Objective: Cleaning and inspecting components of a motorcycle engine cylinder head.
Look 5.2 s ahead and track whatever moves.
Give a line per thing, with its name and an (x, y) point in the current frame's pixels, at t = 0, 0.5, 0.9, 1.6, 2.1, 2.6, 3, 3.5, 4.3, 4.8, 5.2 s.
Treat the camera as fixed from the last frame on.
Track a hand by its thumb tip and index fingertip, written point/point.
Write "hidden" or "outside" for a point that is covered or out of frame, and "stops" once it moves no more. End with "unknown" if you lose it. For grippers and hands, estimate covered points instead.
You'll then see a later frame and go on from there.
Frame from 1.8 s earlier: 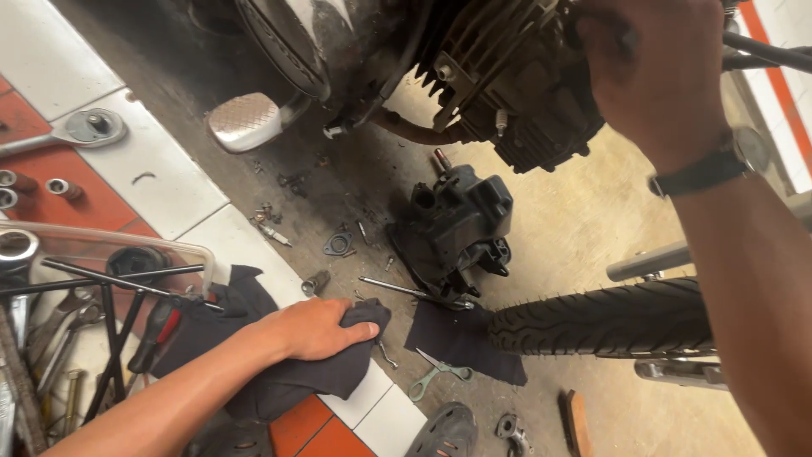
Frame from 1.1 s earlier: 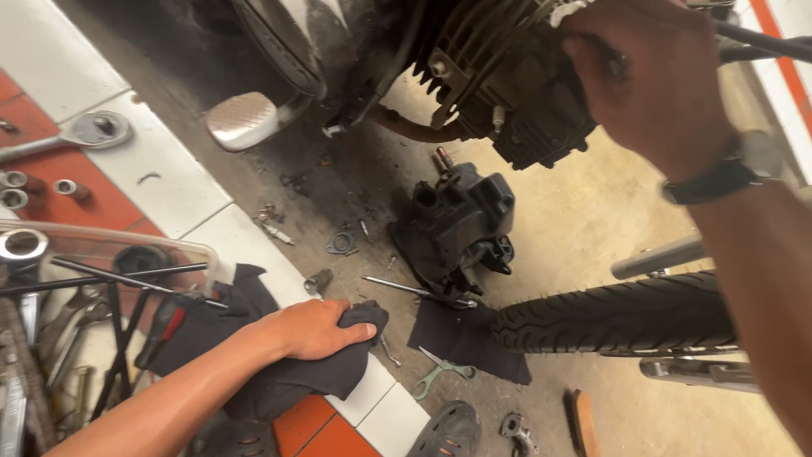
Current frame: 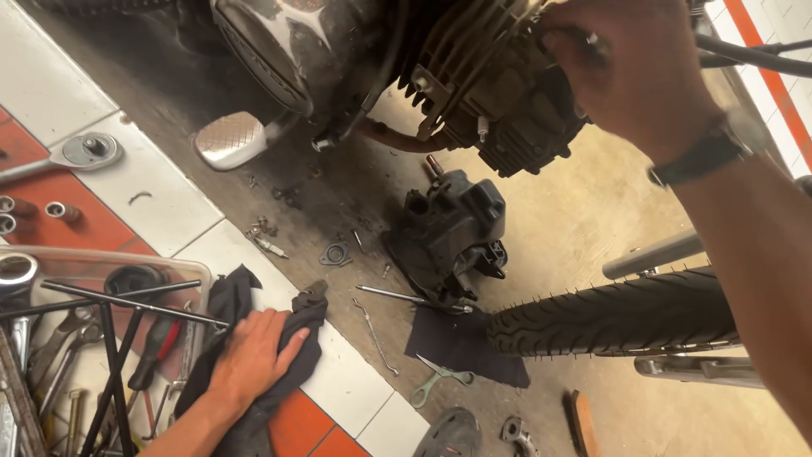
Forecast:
right hand: (561, 45)/(554, 45) (561, 47)/(557, 50) (628, 67)/(619, 64) (572, 61)/(563, 56) (571, 58)/(559, 47) (569, 60)/(557, 54) (564, 65)/(555, 56) (566, 56)/(558, 51) (564, 63)/(556, 58) stops

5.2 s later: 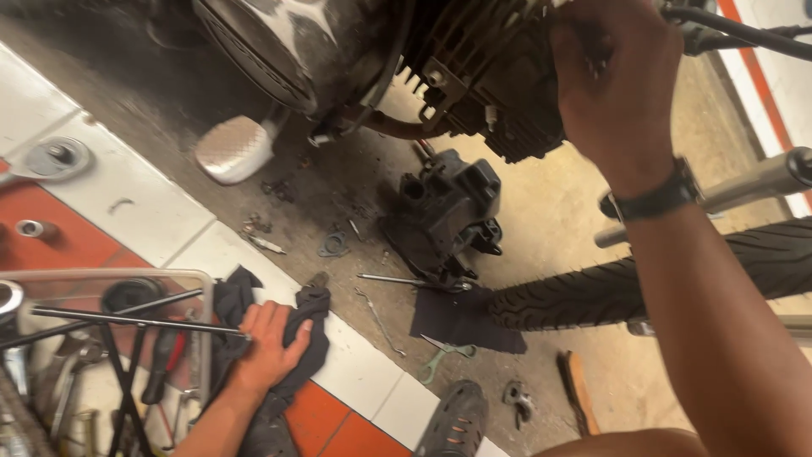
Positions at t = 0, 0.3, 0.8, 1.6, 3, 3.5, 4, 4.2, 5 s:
flat metal scraper blade: hidden hidden hidden hidden hidden hidden outside outside (566, 9)
left hand: (307, 326)/(291, 319) (303, 323)/(286, 305) (504, 87)/outside (532, 87)/outside (532, 51)/outside (506, 71)/outside (462, 41)/outside (465, 46)/outside (467, 47)/outside
right hand: (571, 32)/(561, 22) (579, 159)/(561, 141) outside/(447, 449) outside/(467, 448) outside (527, 265)/(507, 258) (600, 11)/outside (594, 15)/(594, 0) (578, 20)/outside

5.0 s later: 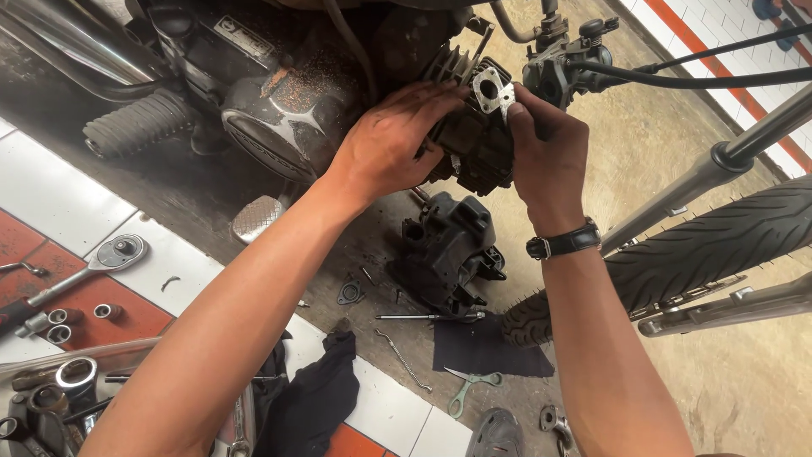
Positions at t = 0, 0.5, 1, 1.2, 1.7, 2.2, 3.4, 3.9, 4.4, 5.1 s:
flat metal scraper blade: (506, 99) (507, 98) (503, 102) (504, 97) (506, 105) (506, 107) (501, 105) (502, 106) (527, 93) (502, 98)
left hand: (435, 142)/(461, 94) (435, 141)/(462, 94) (431, 138)/(460, 94) (430, 137)/(459, 94) (431, 137)/(461, 92) (429, 134)/(459, 96) (447, 126)/(474, 74) (440, 127)/(474, 66) (445, 130)/(478, 70) (444, 128)/(469, 69)
right hand: (516, 107)/(516, 86) (517, 105)/(513, 87) (515, 110)/(510, 92) (515, 109)/(511, 88) (518, 110)/(512, 90) (516, 112)/(512, 89) (515, 117)/(508, 95) (516, 115)/(506, 93) (533, 101)/(524, 83) (515, 101)/(511, 89)

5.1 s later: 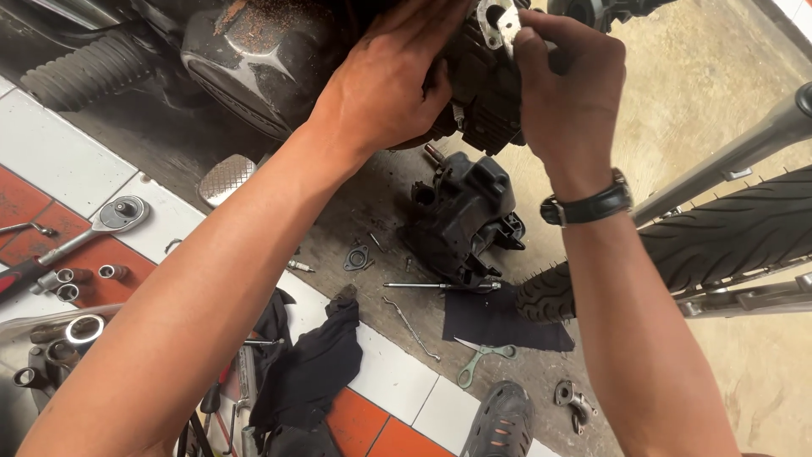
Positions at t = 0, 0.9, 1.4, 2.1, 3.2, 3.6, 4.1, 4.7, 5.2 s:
flat metal scraper blade: (510, 28) (503, 27) (491, 20) (508, 43) (515, 21) (508, 35) (510, 31) (519, 13) (506, 37)
left hand: (439, 68)/outside (432, 59)/outside (428, 59)/outside (444, 61)/outside (437, 62)/(457, 2) (431, 58)/outside (412, 57)/outside (407, 56)/outside (408, 56)/(444, 0)
right hand: (526, 30)/(522, 15) (522, 38)/(517, 13) (508, 45)/(506, 21) (521, 51)/(519, 24) (522, 34)/(518, 14) (518, 46)/(519, 23) (524, 40)/(521, 17) (528, 32)/(524, 8) (520, 43)/(523, 20)

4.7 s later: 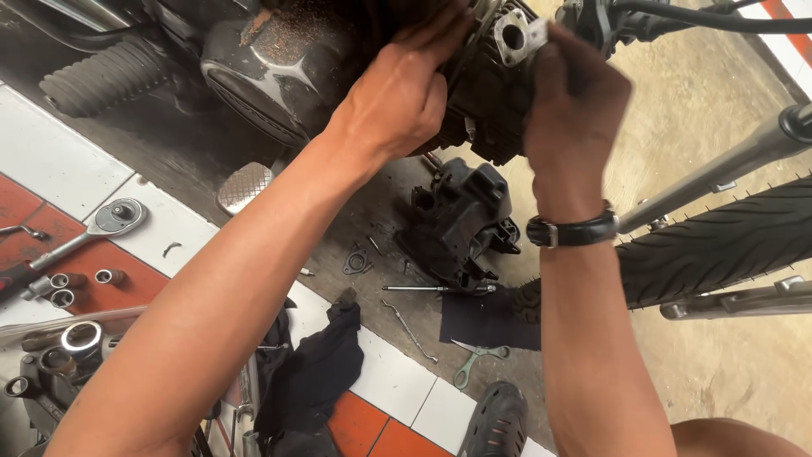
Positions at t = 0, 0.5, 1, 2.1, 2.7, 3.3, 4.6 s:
flat metal scraper blade: (537, 34) (525, 56) (523, 50) (524, 47) (521, 43) (517, 48) (581, 380)
left hand: (431, 70)/(463, 13) (430, 70)/(467, 19) (433, 73)/(468, 19) (433, 73)/(467, 23) (429, 70)/(463, 33) (423, 70)/(460, 21) (489, 120)/(503, 48)
right hand: (545, 53)/(541, 29) (539, 62)/(541, 40) (535, 59)/(538, 36) (534, 57)/(535, 36) (531, 54)/(530, 40) (531, 59)/(530, 34) (617, 391)/(578, 384)

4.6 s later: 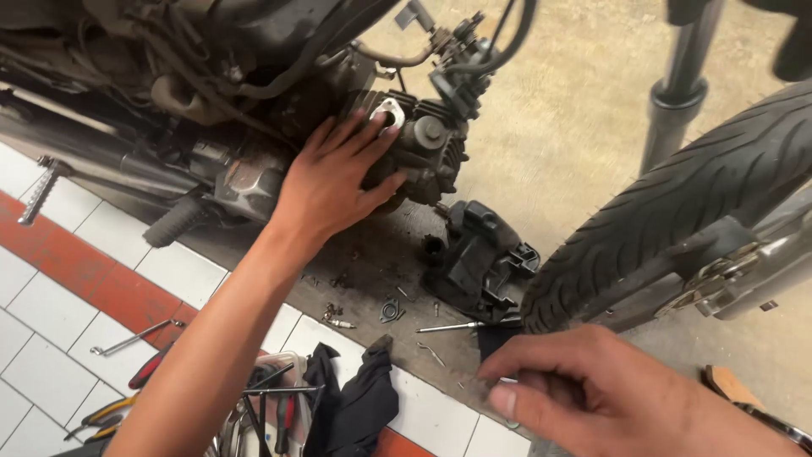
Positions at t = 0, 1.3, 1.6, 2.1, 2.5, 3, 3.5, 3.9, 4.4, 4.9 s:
flat metal scraper blade: (480, 391) (508, 346) (494, 348) (533, 237) (494, 185) (450, 127) (411, 75) (415, 98) (423, 95) (427, 99)
left hand: (400, 178)/(389, 124) (411, 163)/(372, 109) (407, 160)/(375, 108) (398, 154)/(363, 102) (387, 151)/(348, 97) (388, 157)/(345, 100) (396, 162)/(347, 102) (399, 185)/(353, 105) (400, 179)/(353, 104) (397, 178)/(353, 105)
right hand: (501, 398)/(492, 396) (534, 349)/(532, 350) (518, 351)/(520, 353) (545, 247)/(544, 250) (412, 110)/(406, 103) (385, 72)/(383, 68) (412, 68)/(420, 65) (413, 88)/(428, 87) (423, 88)/(436, 98) (426, 84)/(439, 96)

